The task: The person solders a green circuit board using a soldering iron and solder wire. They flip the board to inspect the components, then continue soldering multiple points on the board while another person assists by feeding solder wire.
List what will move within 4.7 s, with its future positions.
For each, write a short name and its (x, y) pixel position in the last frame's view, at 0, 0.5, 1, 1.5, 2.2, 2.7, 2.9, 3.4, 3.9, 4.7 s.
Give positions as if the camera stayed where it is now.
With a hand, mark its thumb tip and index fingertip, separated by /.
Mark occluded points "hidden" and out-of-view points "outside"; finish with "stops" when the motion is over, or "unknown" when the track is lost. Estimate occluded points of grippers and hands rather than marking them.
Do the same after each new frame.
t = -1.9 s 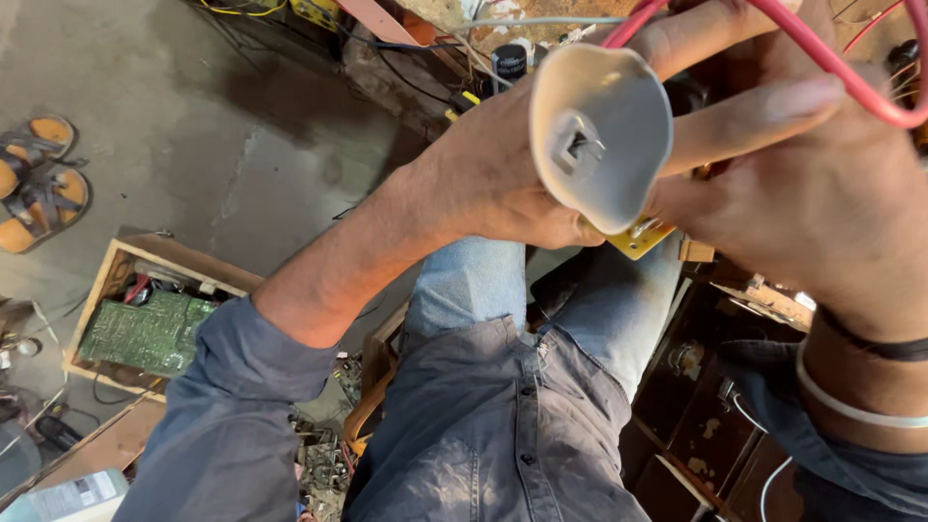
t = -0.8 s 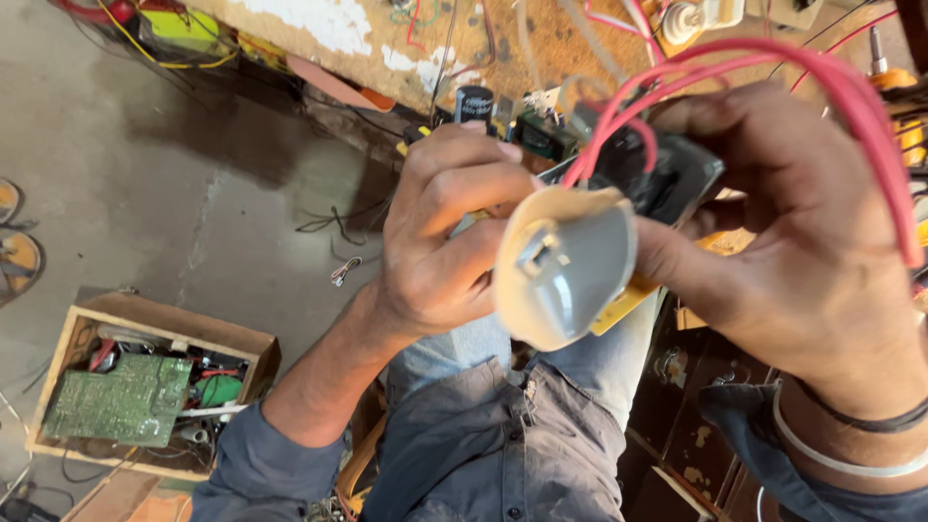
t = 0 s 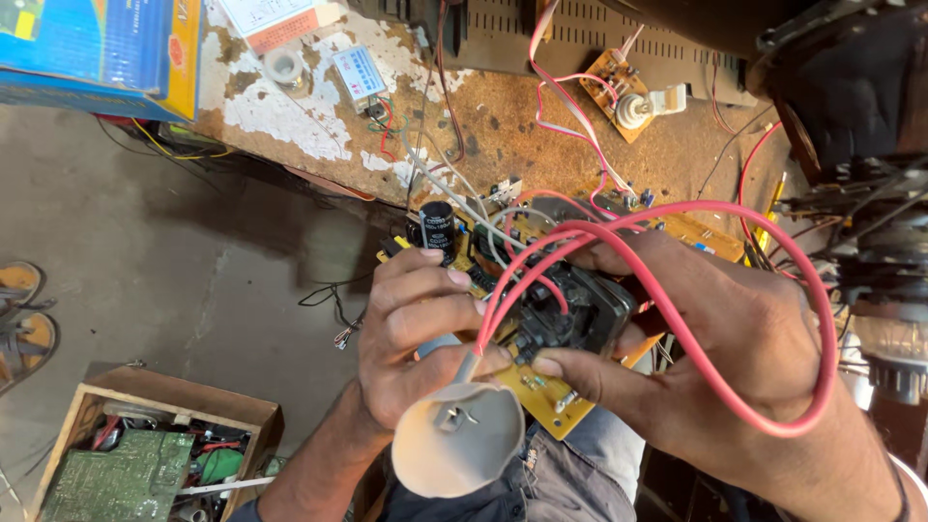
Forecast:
green and yellow circuit board: (594, 276) (586, 269) (587, 272) (575, 291) (565, 291) (572, 296) (574, 294) (562, 304) (616, 302) (597, 212)
black flyback transformer with red leads and suction cap: (577, 312) (564, 305) (575, 313) (571, 323) (576, 336) (592, 339) (592, 339) (584, 353) (582, 286) hidden
left hand: (516, 372)/(497, 350) (517, 363)/(488, 353) (519, 351)/(484, 352) (514, 363)/(476, 352) (501, 371)/(468, 348) (543, 394)/(479, 355) (532, 374)/(485, 358) (522, 357)/(496, 360) (524, 344)/(525, 256) (465, 208)/(463, 191)
right hand: (555, 372)/(591, 230) (552, 381)/(566, 238) (557, 388)/(582, 251) (569, 365)/(595, 250) (578, 376)/(605, 263) (591, 374)/(623, 264) (588, 377)/(616, 266) (594, 393)/(628, 301) (629, 401)/(639, 236) (598, 282)/(573, 234)

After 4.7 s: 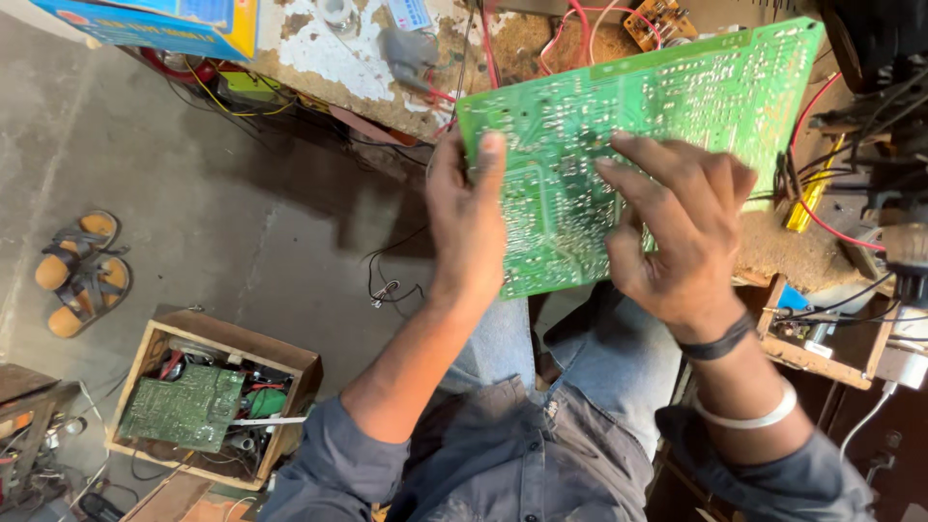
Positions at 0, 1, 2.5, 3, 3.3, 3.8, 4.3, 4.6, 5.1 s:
green and yellow circuit board: (631, 145) (664, 121) (732, 169) (692, 183) (674, 188) (662, 190) (680, 207) (695, 216) (673, 199)
black flyback transformer with red leads and suction cap: hidden hidden (594, 53) (581, 53) outside (445, 87) (614, 204) (645, 240) (599, 209)
left hand: (498, 136)/(497, 129) (564, 69)/(532, 63) (670, 233)/(655, 219) (568, 87)/(581, 16) (443, 22)/outside (436, 112)/(429, 24) (592, 179)/(627, 132) (630, 203)/(681, 159) (573, 273)/(624, 164)
right hand: (627, 212)/(604, 156) (651, 207)/(653, 171) (703, 255)/(641, 232) (712, 243)/(666, 217) (703, 248)/(669, 221) (699, 243)/(661, 217) (692, 249)/(647, 219) (685, 253)/(637, 222) (702, 251)/(653, 216)

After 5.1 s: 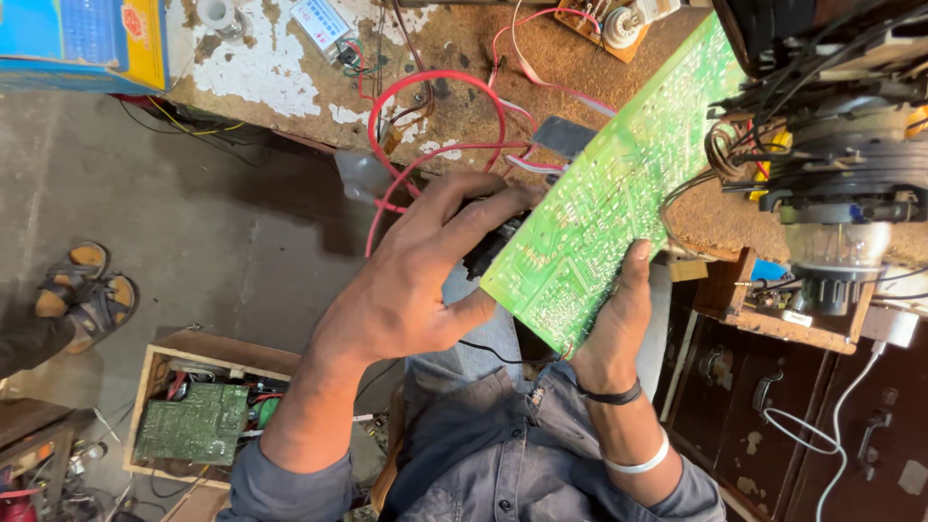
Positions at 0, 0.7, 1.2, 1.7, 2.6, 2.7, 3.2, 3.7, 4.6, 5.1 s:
green and yellow circuit board: (616, 196) (709, 231) (705, 242) (624, 210) (593, 209) (577, 210) (555, 244) (557, 268) (476, 264) (510, 275)
black flyback transformer with red leads and suction cap: (493, 244) (645, 326) (631, 319) (509, 255) hidden hidden hidden hidden hidden hidden
left hand: (495, 297)/(519, 191) (602, 362)/(655, 294) (621, 366)/(655, 297) (531, 296)/(527, 211) (419, 226)/(460, 190) (411, 227)/(451, 197) (405, 266)/(448, 233) (409, 262)/(442, 231) (344, 254)/(393, 246) (358, 282)/(396, 245)
right hand: (645, 249)/(602, 213) (607, 298)/(576, 271) (595, 315)/(562, 286) (640, 257)/(602, 221) (620, 271)/(606, 240) (611, 283)/(595, 255) (673, 394)/(649, 362) outside outside unknown

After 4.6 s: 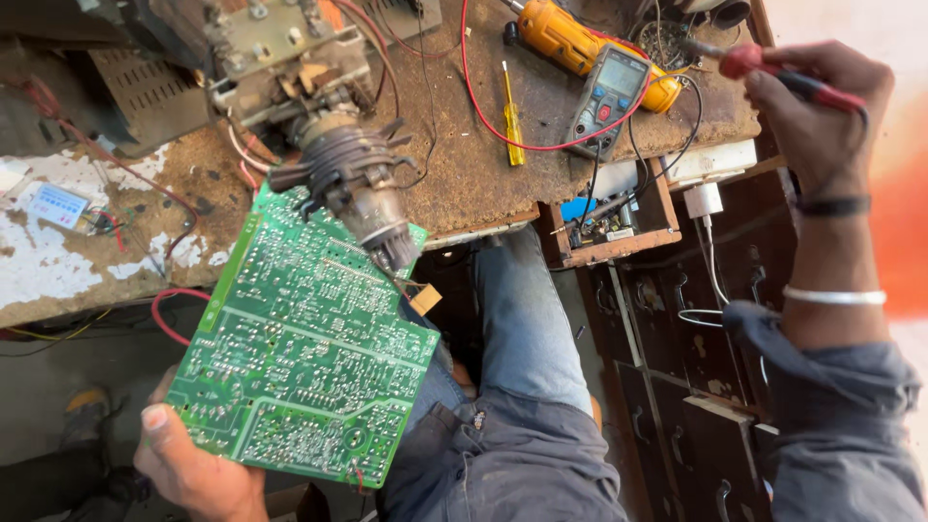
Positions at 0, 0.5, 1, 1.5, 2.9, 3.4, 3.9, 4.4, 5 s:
green and yellow circuit board: (312, 341) (342, 334) (358, 318) (349, 313) (334, 301) (321, 300) (310, 294) (301, 294) (295, 300)
red-handled soldering iron: (761, 65) (698, 130) (636, 193) (575, 255) hidden (388, 297) (362, 291) (359, 287) (355, 283)
left hand: (149, 413)/(222, 371) (193, 424)/(230, 367) (199, 400)/(242, 345) (189, 379)/(244, 327) (181, 370)/(237, 318) (159, 378)/(223, 315) (153, 371)/(238, 366) (135, 384)/(215, 310) (138, 389)/(224, 325)

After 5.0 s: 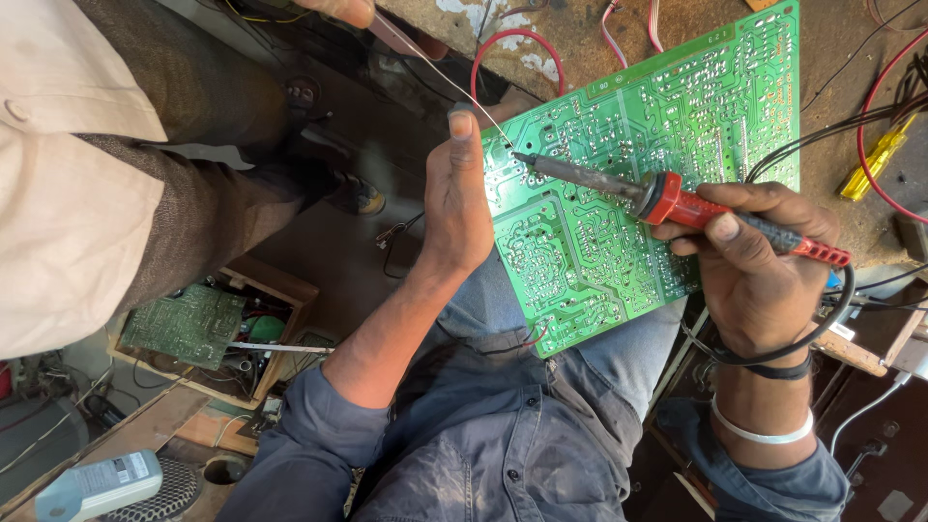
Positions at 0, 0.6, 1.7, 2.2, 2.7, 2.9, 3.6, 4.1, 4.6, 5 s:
red-handled soldering iron: (674, 203) (676, 202) (677, 183) stops
left hand: (456, 130)/(523, 134) (454, 119)/(485, 168) (449, 130)/(470, 175) (418, 154)/(432, 91) (465, 180)/(487, 114) (376, 239)/(399, 213) (413, 226)/(434, 201) (416, 220)/(428, 202) (409, 206)/(421, 189) (418, 204)/(400, 176)
right hand: (723, 219)/(710, 205) (718, 227)/(712, 213) (731, 196)/(715, 183) (729, 199)/(715, 186) (731, 197)/(716, 181) (731, 196)/(716, 184) (730, 197)/(715, 181) (727, 203)/(718, 188) (721, 210)/(718, 194) (722, 209)/(721, 194)

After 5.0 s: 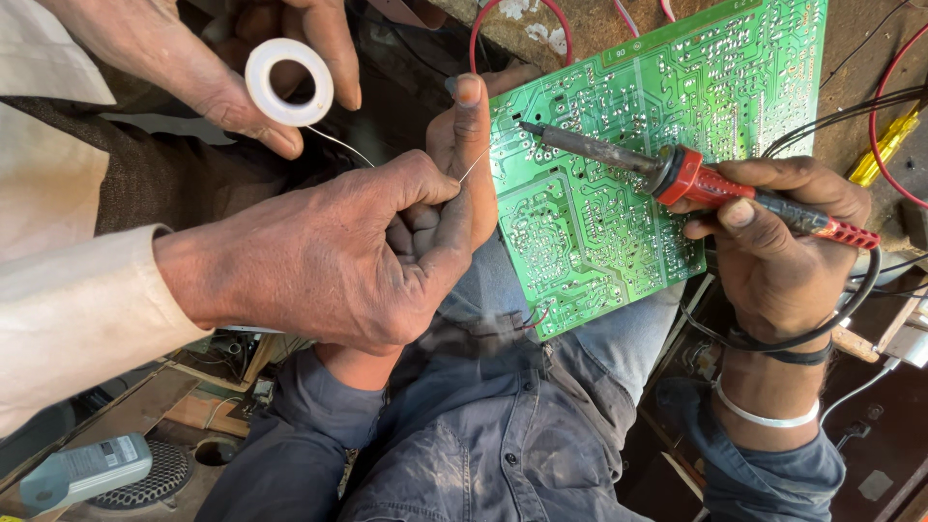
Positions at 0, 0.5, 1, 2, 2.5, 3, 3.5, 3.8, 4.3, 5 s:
green and yellow circuit board: (652, 157) (648, 158) (658, 159) (667, 104) (700, 76) (706, 61) (703, 60) (702, 66) (696, 67) (695, 66)
red-handled soldering iron: (690, 178) (687, 183) (707, 183) (766, 185) (743, 160) (735, 139) (718, 141) (717, 139) (765, 143) (733, 133)
left hand: (425, 186)/(406, 156) (428, 198)/(454, 161) (456, 118)/(526, 103) outside outside outside outside outside outside outside
right hand: (737, 201)/(735, 185) (729, 209)/(731, 192) (756, 207)/(751, 187) (802, 224)/(807, 204) (784, 200)/(783, 178) (765, 192)/(772, 166) (741, 187)/(755, 152) (751, 187)/(760, 159) (806, 183)/(800, 160) (771, 176)/(780, 152)

